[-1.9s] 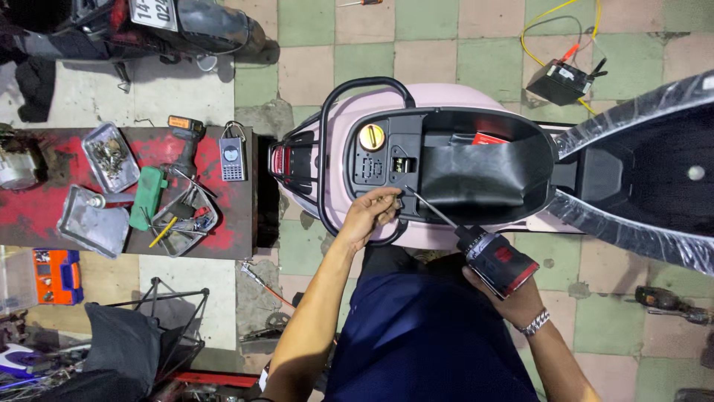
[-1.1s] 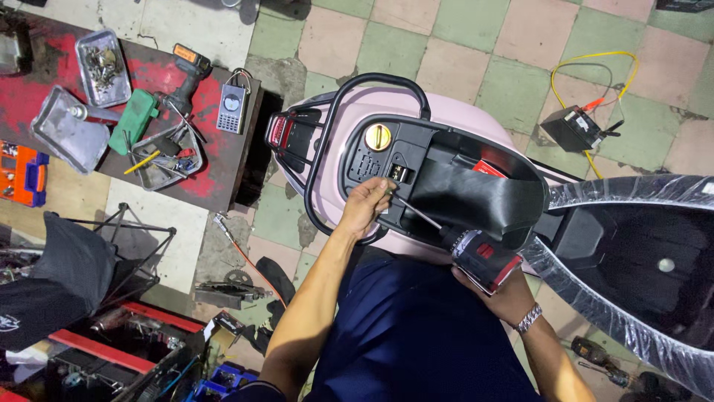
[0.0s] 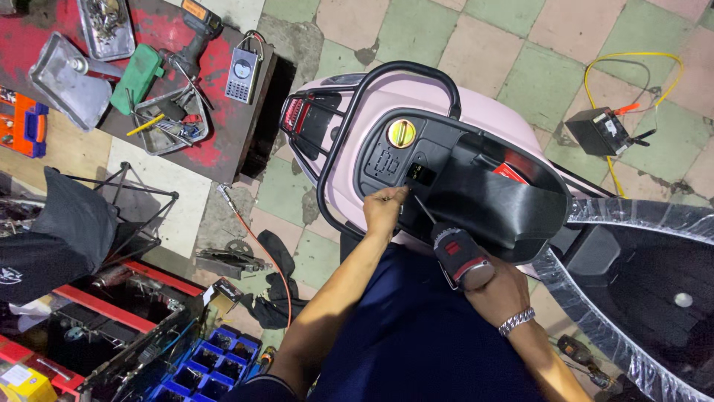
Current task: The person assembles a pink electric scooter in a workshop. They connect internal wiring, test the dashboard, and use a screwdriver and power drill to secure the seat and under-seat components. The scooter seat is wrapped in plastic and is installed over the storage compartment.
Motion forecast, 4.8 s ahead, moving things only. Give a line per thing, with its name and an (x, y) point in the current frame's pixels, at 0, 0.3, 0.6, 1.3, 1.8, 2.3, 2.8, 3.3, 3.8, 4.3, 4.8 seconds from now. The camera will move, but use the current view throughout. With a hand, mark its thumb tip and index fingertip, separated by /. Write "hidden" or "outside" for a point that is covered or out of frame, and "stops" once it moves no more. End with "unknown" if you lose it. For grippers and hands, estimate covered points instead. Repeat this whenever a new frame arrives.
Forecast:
black and red cordless drill: (462, 257) (459, 249) (456, 241) (454, 237) (446, 215) (442, 211) (430, 211) (496, 245) (504, 248) (484, 242) (478, 220)
left hand: (405, 189)/(403, 193) (391, 190)/(398, 184) (378, 190)/(397, 178) (374, 180)/(390, 188) (401, 186)/(403, 178) (392, 182)/(395, 174) (379, 178)/(384, 175) (406, 167)/(409, 166) (409, 163)/(419, 164) (415, 161)/(420, 172) (418, 164)/(422, 166)
right hand: (466, 277)/(466, 245) (466, 274)/(466, 247) (463, 262)/(467, 242) (467, 263)/(473, 247) (465, 240)/(475, 232) (469, 233)/(481, 222) (455, 228)/(461, 213) (467, 265)/(483, 248) (469, 267)/(478, 262) (465, 263)/(482, 258) (463, 240)/(482, 242)

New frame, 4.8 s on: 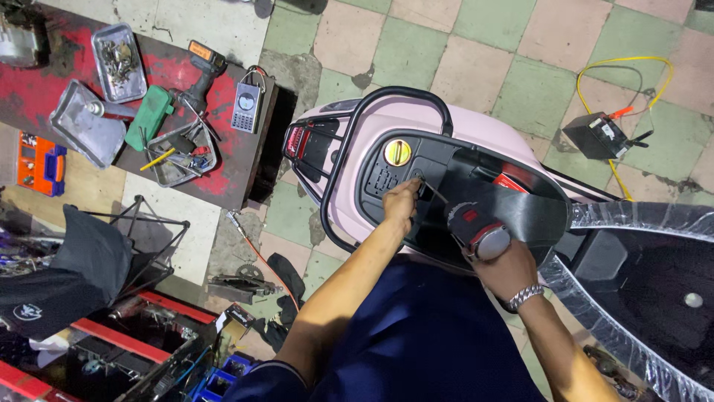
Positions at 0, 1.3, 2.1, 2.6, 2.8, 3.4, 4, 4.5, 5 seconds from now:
black and red cordless drill: (477, 231) (452, 191) (436, 201) (577, 334) (573, 370) (609, 360) (582, 346) (601, 345) (607, 331)
black rubber liner mat: (505, 208) (505, 208) (505, 208) (492, 208) (483, 205) (435, 186) (396, 157) stops
red booklet: (511, 183) (511, 183) (511, 183) (511, 183) (511, 183) (511, 183) (511, 201) (478, 212) (529, 133)
left hand: (417, 180)/(420, 181) (405, 193)/(397, 188) (396, 192)/(396, 184) (469, 239)/(469, 228) (467, 232)/(466, 228) (386, 198)/(371, 202) (505, 215)/(514, 198) (499, 204)/(491, 201) (538, 153)/(529, 162)
right hand: (464, 252)/(483, 252) (484, 215)/(495, 205) (479, 207)/(475, 192) (516, 328)/(525, 324) (508, 361)/(516, 358) (535, 347)/(539, 344) (520, 335)/(529, 335) (535, 349)/(541, 354) (539, 335)/(545, 339)

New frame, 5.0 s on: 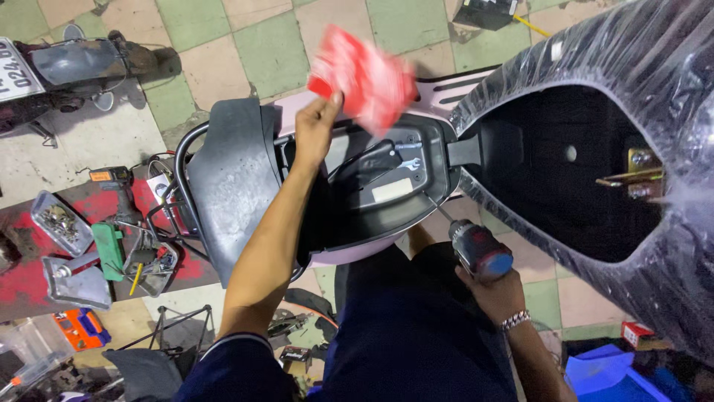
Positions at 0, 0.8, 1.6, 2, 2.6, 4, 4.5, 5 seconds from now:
black and red cordless drill: (480, 250) (427, 252) (381, 219) (337, 230) (351, 212) stops
black tool pouch: (368, 163) (379, 165) (352, 178) (337, 174) (333, 156) (341, 152) stops
silver open-end wrench: (404, 166) (404, 166) (404, 166) (404, 166) (374, 121) hidden hidden hidden
silver open-end wrench: hidden (396, 157) (396, 157) (396, 157) (391, 130) hidden hidden hidden
silver tubular socket wrench: (408, 145) (408, 145) (408, 145) (408, 145) (408, 145) (408, 145) (399, 130) (374, 140)
left hand: (348, 108)/(352, 119) (385, 175)/(386, 166) (345, 191)/(341, 186) (330, 183)/(325, 179) (335, 175)/(329, 170) (339, 157)/(335, 158) (330, 155)/(329, 155) (331, 153)/(333, 150)
right hand: (459, 272)/(475, 269) (433, 277)/(443, 245) (394, 247)/(406, 239) (320, 216)/(322, 207) (390, 160)/(405, 151) (363, 188)/(366, 185) (403, 151)/(405, 124) (377, 154)/(373, 143)

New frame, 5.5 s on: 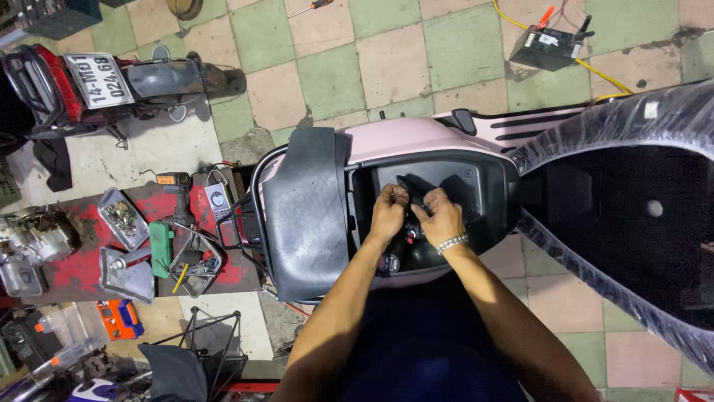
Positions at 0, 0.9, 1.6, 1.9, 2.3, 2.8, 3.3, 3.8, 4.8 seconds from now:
black and red cordless drill: (404, 240) (404, 240) (412, 235) (500, 274) (499, 300) (497, 295) (479, 283) (490, 231) (517, 186)
handful of metal screws: hidden hidden (382, 208) (410, 203) (448, 198) (448, 201) (441, 201) (465, 187) (436, 205)
left hand: (404, 196)/(406, 195) (387, 193)/(394, 198) (377, 202)/(384, 193) (405, 188)/(411, 185) (448, 182)/(451, 191) (450, 181)/(452, 192) (447, 185)/(447, 194) (468, 178)/(471, 185) (439, 202)/(435, 199)
right hand: (414, 205)/(427, 199) (422, 204)/(432, 168) (408, 253)/(424, 233) (464, 306)/(471, 271) (465, 302)/(474, 292) (464, 297)/(471, 289) (456, 298)/(467, 287) (459, 237)/(462, 237) (487, 203)/(489, 205)

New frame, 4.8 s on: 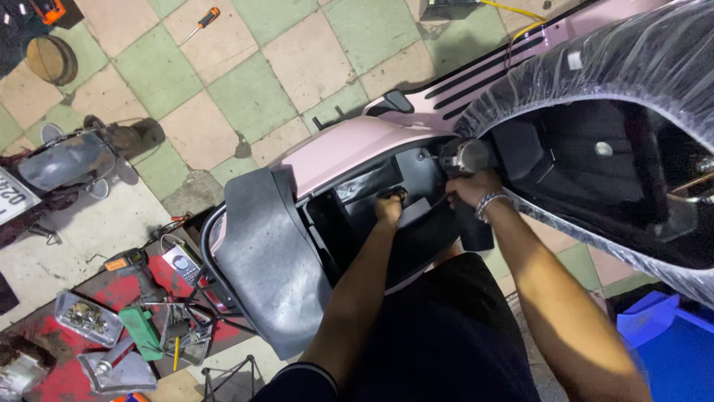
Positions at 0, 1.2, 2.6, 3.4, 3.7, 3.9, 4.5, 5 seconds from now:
black and red cordless drill: (469, 160) (464, 157) (448, 188) (442, 271) (452, 280) (434, 279) (457, 239) (467, 232)
handful of metal screws: (399, 197) (414, 173) (393, 199) (414, 189) (420, 193) (423, 206) (425, 195) hidden
left hand: (402, 193)/(397, 191) (417, 171)/(420, 157) (395, 199)/(398, 194) (412, 175)/(421, 182) (416, 178)/(426, 184) (423, 186)/(427, 197) (427, 191)/(433, 189) (434, 197)/(440, 189)
right hand: (446, 187)/(449, 188) (459, 184)/(465, 185) (462, 197)/(465, 186) (421, 287)/(428, 288) (428, 291)/(437, 277) (432, 298)/(447, 276) (442, 255)/(448, 252) (450, 249)/(453, 253)

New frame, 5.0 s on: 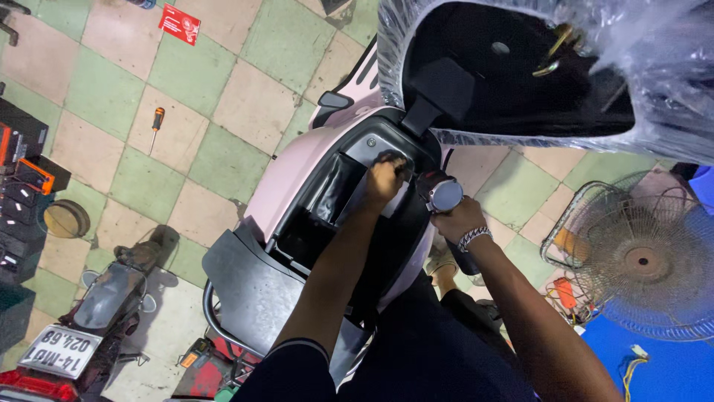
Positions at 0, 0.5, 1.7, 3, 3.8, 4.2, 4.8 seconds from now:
black and red cordless drill: (441, 193) (444, 195) (440, 191) (439, 257) (517, 268) (511, 268) (496, 209)
black rubber liner mat: (254, 290) (254, 290) (254, 290) (297, 324) (370, 180) (365, 204) (376, 204)
left hand: (403, 173)/(405, 163) (409, 167)/(408, 169) (406, 171)/(405, 161) (294, 359)/(278, 347) (357, 189)/(355, 169) (423, 212)/(408, 193) (492, 244)/(491, 235)
right hand: (434, 217)/(441, 220) (437, 215)/(445, 211) (440, 210)/(451, 204) (446, 285)/(451, 283) (510, 310)/(517, 289) (516, 291)/(515, 273) (488, 207)/(486, 204)

